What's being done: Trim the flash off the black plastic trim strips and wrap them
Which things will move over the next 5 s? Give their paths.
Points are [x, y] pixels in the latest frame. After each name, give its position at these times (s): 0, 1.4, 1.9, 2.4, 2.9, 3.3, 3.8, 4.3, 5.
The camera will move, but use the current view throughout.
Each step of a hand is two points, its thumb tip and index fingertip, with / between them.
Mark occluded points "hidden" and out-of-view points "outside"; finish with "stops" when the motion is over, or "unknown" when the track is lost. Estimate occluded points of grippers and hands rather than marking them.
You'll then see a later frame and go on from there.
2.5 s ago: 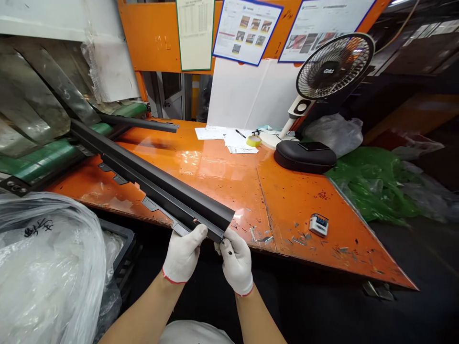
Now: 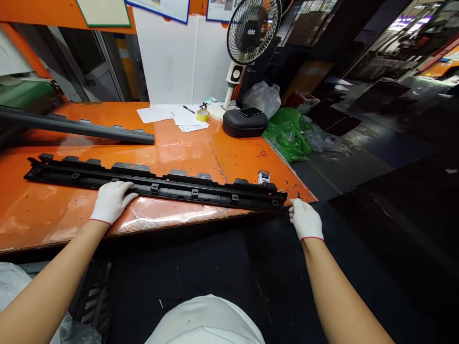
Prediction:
long black plastic trim strip: [159, 185] [159, 196] [158, 196] [158, 195] [159, 196] [161, 194] [188, 200] [193, 199] [192, 199]
slim trimming knife: hidden [201, 232] [201, 229] [198, 225] [195, 225] [193, 204] [224, 205] [212, 234] [213, 231]
left hand: [137, 191]/[133, 186] [146, 203]/[141, 202] [146, 202]/[142, 202] [147, 202]/[143, 202] [146, 202]/[142, 203] [146, 204]/[142, 204] [146, 209]/[139, 204] [150, 208]/[142, 208] [150, 207]/[142, 209]
right hand: [293, 200]/[287, 203] [194, 213]/[191, 219] [192, 212]/[190, 217] [191, 210]/[190, 215] [188, 211]/[186, 217] [187, 206]/[187, 209] [218, 207]/[219, 210] [205, 214]/[202, 221] [204, 215]/[201, 220]

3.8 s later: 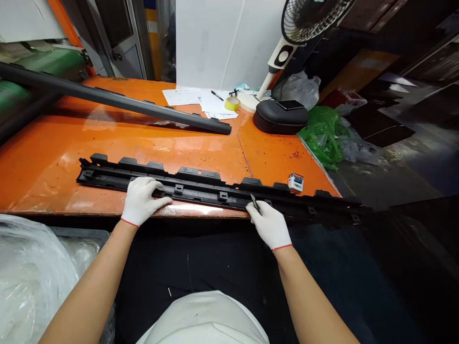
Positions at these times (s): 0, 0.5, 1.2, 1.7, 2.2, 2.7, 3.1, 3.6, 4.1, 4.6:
slim trimming knife: [255, 204] [242, 235] [243, 232] [241, 230] [249, 228] [237, 218] [203, 228] [176, 218] [174, 190] [168, 196]
left hand: [170, 196]/[162, 190] [174, 195]/[165, 195] [174, 195]/[165, 195] [174, 195]/[165, 196] [173, 195]/[164, 196] [172, 196]/[164, 197] [170, 198]/[163, 197] [153, 197]/[154, 192] [150, 196]/[152, 194] [149, 195]/[152, 197]
right hand: [248, 206]/[247, 209] [236, 212]/[231, 219] [233, 212]/[229, 217] [231, 211]/[228, 216] [230, 213]/[229, 224] [230, 210]/[225, 211] [189, 206]/[189, 211] [166, 204]/[163, 208] [175, 193]/[170, 189] [172, 199]/[170, 198]

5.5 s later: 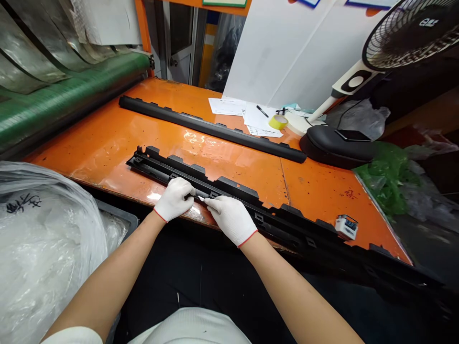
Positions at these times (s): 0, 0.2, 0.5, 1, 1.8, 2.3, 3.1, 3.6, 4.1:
long black plastic trim strip: [254, 212] [254, 212] [254, 212] [253, 212] [254, 213] [254, 212] [254, 213] [331, 252] [332, 249]
slim trimming knife: [203, 200] [203, 200] [203, 199] [202, 198] [204, 199] [204, 199] [208, 196] [233, 212] [278, 233]
left hand: [189, 195]/[192, 198] [188, 195]/[192, 198] [189, 195]/[192, 198] [188, 195]/[191, 198] [189, 195]/[192, 198] [189, 195]/[192, 198] [189, 195]/[191, 199] [168, 178]/[163, 166] [195, 185]/[188, 176]
right hand: [208, 204]/[202, 201] [207, 205]/[203, 202] [205, 203]/[202, 202] [205, 202]/[202, 201] [208, 203]/[204, 204] [208, 204]/[204, 205] [205, 198]/[202, 195] [227, 211]/[224, 213] [274, 237]/[265, 227]

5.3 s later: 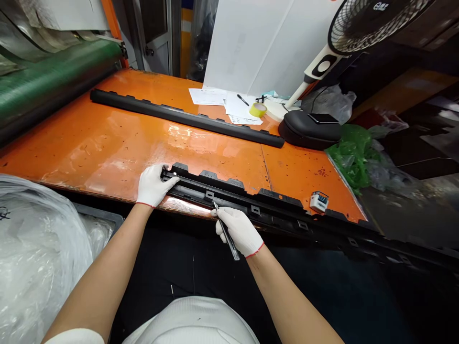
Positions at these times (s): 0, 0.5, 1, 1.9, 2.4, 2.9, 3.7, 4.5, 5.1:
slim trimming knife: [227, 233] [227, 208] [221, 208] [218, 205] [220, 204] [207, 202] [169, 226] [166, 224] [166, 223]
left hand: [176, 177]/[170, 171] [175, 176]/[169, 171] [176, 175]/[170, 172] [176, 175]/[170, 171] [176, 175]/[170, 172] [167, 173]/[171, 174] [163, 183]/[166, 182] stops
right hand: [214, 211]/[212, 218] [228, 213]/[218, 205] [226, 211]/[220, 204] [225, 209]/[217, 202] [217, 203]/[215, 205] [203, 209]/[197, 208] [158, 211]/[154, 216] [156, 209]/[150, 214] [153, 210]/[149, 214]

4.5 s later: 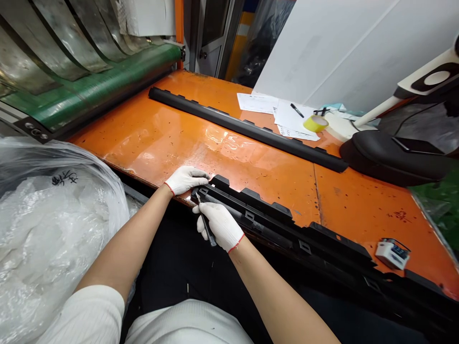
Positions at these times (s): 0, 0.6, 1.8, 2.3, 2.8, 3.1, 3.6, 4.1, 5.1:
long black plastic trim strip: [360, 271] [359, 273] hidden [203, 178] [209, 181] [211, 181] [225, 178] [229, 184] [229, 184]
long black plastic trim strip: [234, 124] [234, 124] [234, 124] [234, 124] [234, 124] [234, 124] [234, 124] [245, 115] [248, 144]
slim trimming knife: [207, 225] [207, 223] hidden [337, 272] [332, 248] [333, 248] [354, 239] [359, 239] [387, 253]

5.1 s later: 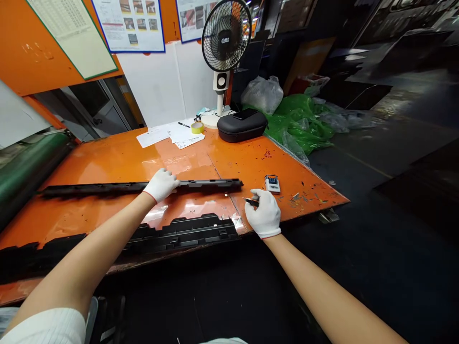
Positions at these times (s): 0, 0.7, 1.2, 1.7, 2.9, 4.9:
long black plastic trim strip: [100, 253] [100, 253] [100, 253] [100, 253] [88, 256] [111, 276]
long black plastic trim strip: [140, 188] [118, 198] [122, 197] [121, 198] [110, 205] [110, 205]
slim trimming knife: [252, 202] [234, 200] [233, 195] [233, 195] [247, 205] [247, 205]
small white and black stamp: [273, 183] [273, 183] [273, 183] [273, 183] [266, 182] [234, 193]
left hand: [175, 191]/[177, 185] [176, 204]/[178, 198] [176, 203]/[179, 198] [177, 204]/[179, 198] [166, 257]/[160, 232] [194, 267]/[198, 251]
right hand: [250, 201]/[250, 192] [235, 201]/[230, 200] [234, 195]/[229, 194] [233, 196]/[228, 195] [259, 186]/[258, 183] [253, 256]/[250, 249]

